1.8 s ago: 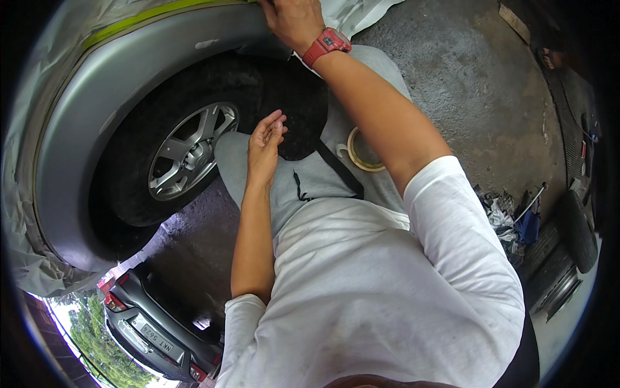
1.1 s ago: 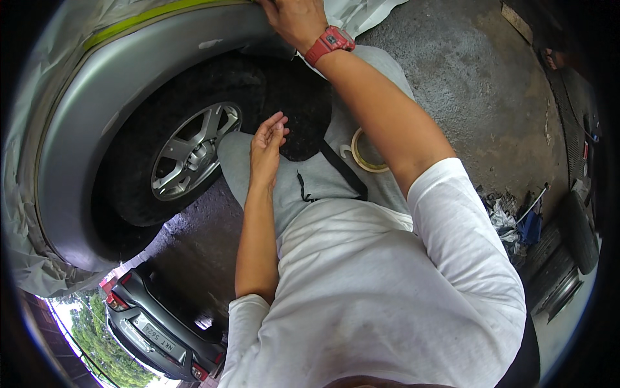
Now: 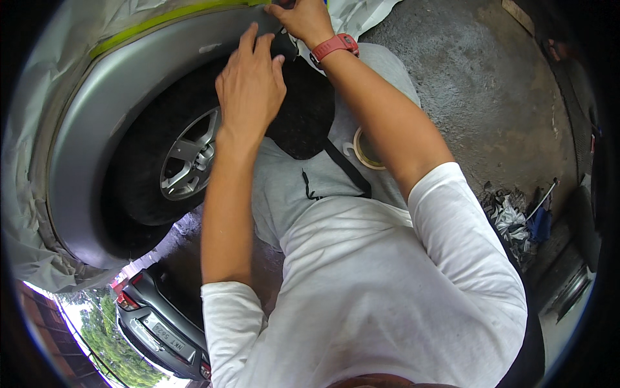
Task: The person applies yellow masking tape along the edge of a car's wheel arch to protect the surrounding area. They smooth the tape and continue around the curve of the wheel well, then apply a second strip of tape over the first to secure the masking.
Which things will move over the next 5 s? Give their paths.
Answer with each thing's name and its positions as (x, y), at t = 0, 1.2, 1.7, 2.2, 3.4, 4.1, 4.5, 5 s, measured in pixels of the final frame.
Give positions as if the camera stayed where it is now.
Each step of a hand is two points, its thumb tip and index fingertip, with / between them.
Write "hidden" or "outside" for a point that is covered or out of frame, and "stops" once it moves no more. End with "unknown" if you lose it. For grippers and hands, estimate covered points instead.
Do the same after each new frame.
neon yellow masking tape roll: hidden hidden outside (390, 95) (359, 75) (380, 71) (373, 75) (330, 91)
left hand: (279, 58)/(268, 37) (265, 42)/(264, 24) (272, 39)/(268, 18) (322, 83)/(314, 64) (329, 141)/(326, 125) (335, 151)/(332, 134) (347, 161)/(342, 136) (305, 115)/(297, 95)
right hand: (266, 4)/outside outside outside (381, 131)/(373, 124) (337, 80)/(337, 67) (244, 16)/(245, 7) (369, 117)/(361, 112) (322, 116)/(326, 105)

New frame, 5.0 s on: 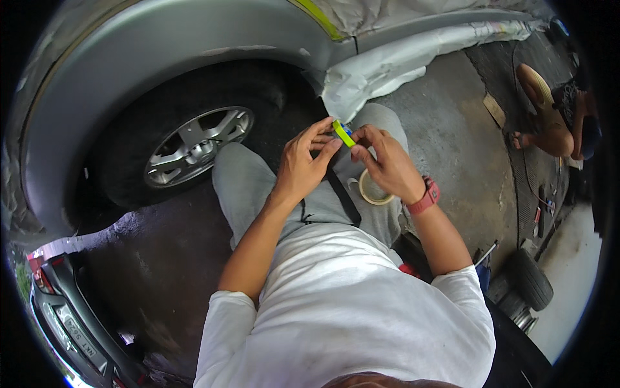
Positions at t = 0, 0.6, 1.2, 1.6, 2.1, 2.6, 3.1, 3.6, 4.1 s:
neon yellow masking tape roll: (345, 134) (283, 114) (342, 28) outside hidden hidden hidden hidden (289, 67)
short yellow tape strip: hidden hidden (260, 28) outside outside hidden hidden hidden outside
left hand: (338, 144)/(334, 126) (255, 88)/(246, 89) (212, 18)/(198, 3) outside outside outside outside outside (287, 55)/(275, 50)
right hand: (356, 149)/(360, 142) (294, 117)/(292, 117) (300, 46)/(313, 19) outside outside outside outside outside (299, 98)/(296, 50)

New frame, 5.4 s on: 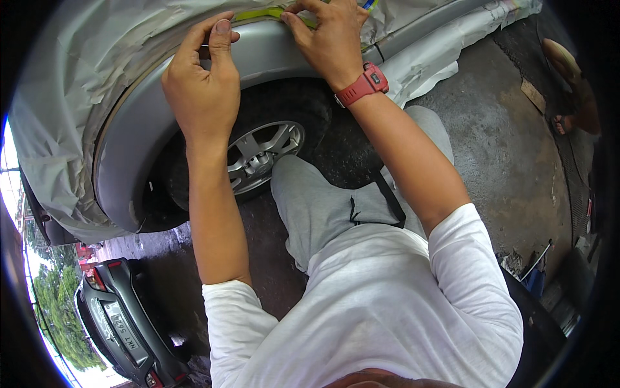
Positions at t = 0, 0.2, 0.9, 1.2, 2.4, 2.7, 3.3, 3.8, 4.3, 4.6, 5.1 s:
neon yellow masking tape roll: (366, 6) (365, 6) (364, 7) (365, 6) hidden hidden (370, 21) (351, 39) (347, 35) (353, 42) (348, 39)
left hand: (228, 21)/(229, 18) (229, 22)/(229, 15) (258, 32)/(262, 16) (271, 35)/(274, 17) stops
right hand: (286, 15)/(295, 11) (285, 15)/(295, 10) (282, 14)/(290, 10) (282, 12)/(290, 8) (290, 13)/(297, 2) (301, 20)/(305, 11) (304, 28)/(308, 22) (297, 24)/(304, 22) (287, 17)/(293, 22) (298, 20)/(300, 23) (294, 15)/(295, 22)

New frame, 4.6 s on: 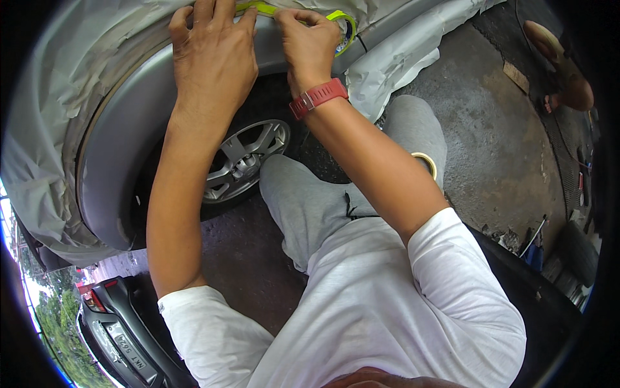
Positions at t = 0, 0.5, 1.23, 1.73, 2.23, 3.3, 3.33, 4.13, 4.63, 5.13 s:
neon yellow masking tape roll: (338, 33) (332, 31) (334, 27) (341, 24) (341, 23) (351, 15) (352, 15) (407, 83) (417, 88) (423, 99)
right hand: (280, 13)/(281, 17) (275, 9)/(277, 16) (268, 11)/(275, 16) (272, 13)/(279, 15) (271, 13)/(278, 16) (260, 1)/outside (265, 0)/outside (370, 85)/(382, 81) (403, 95)/(411, 83) (416, 108)/(428, 86)

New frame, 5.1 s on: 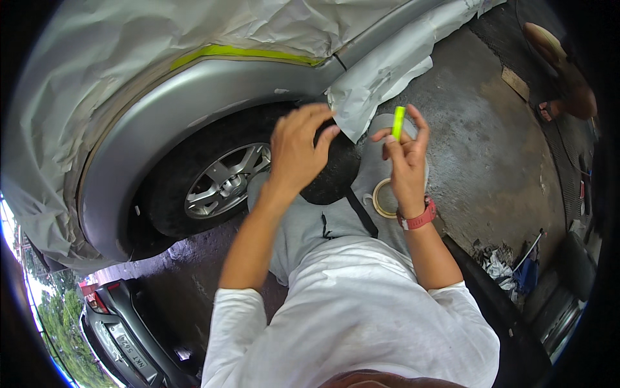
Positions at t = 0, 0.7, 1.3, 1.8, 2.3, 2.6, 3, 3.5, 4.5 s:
neon yellow masking tape roll: (398, 124) (335, 125) (331, 128) (234, 84) (162, 92) (193, 97) (355, 188) (318, 177) (177, 227)
beige masking tape roll: (388, 198) (388, 198) (388, 198) (388, 198) (388, 198) (388, 198) (362, 220) (331, 207) (270, 223)
left hand: (333, 131)/(331, 111) (219, 176)/(207, 164) (126, 148)/(104, 134) (108, 175)/(92, 162) (107, 172)/(96, 160) (106, 173)/(98, 161) (106, 173)/(100, 161) (109, 180)/(102, 165) (174, 226)/(168, 219)
right hand: (390, 136)/(406, 110) (333, 133)/(339, 103) (321, 139)/(328, 104) (229, 116)/(207, 104) (162, 92)/(135, 88) (211, 143)/(199, 133) (344, 214)/(340, 206) (321, 194)/(318, 189) (192, 242)/(162, 213)

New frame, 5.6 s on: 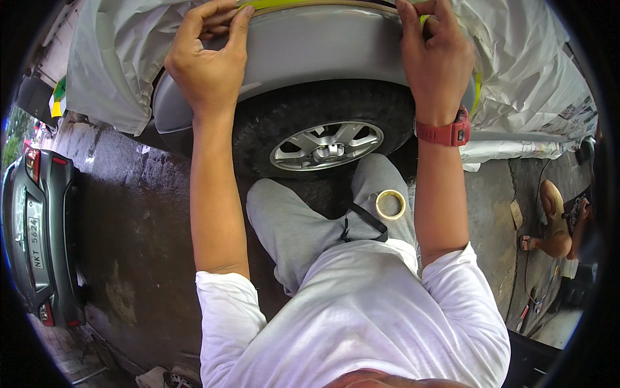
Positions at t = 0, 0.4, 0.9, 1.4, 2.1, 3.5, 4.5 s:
neon yellow masking tape roll: (426, 23) (425, 21) (425, 22) (434, 23) (440, 26) (447, 25) (423, 22)
left hand: (250, 8)/(235, 6) (252, 9)/(240, 9) (252, 11)/(241, 12) (271, 4)/outside (291, 4)/outside (308, 2)/outside outside

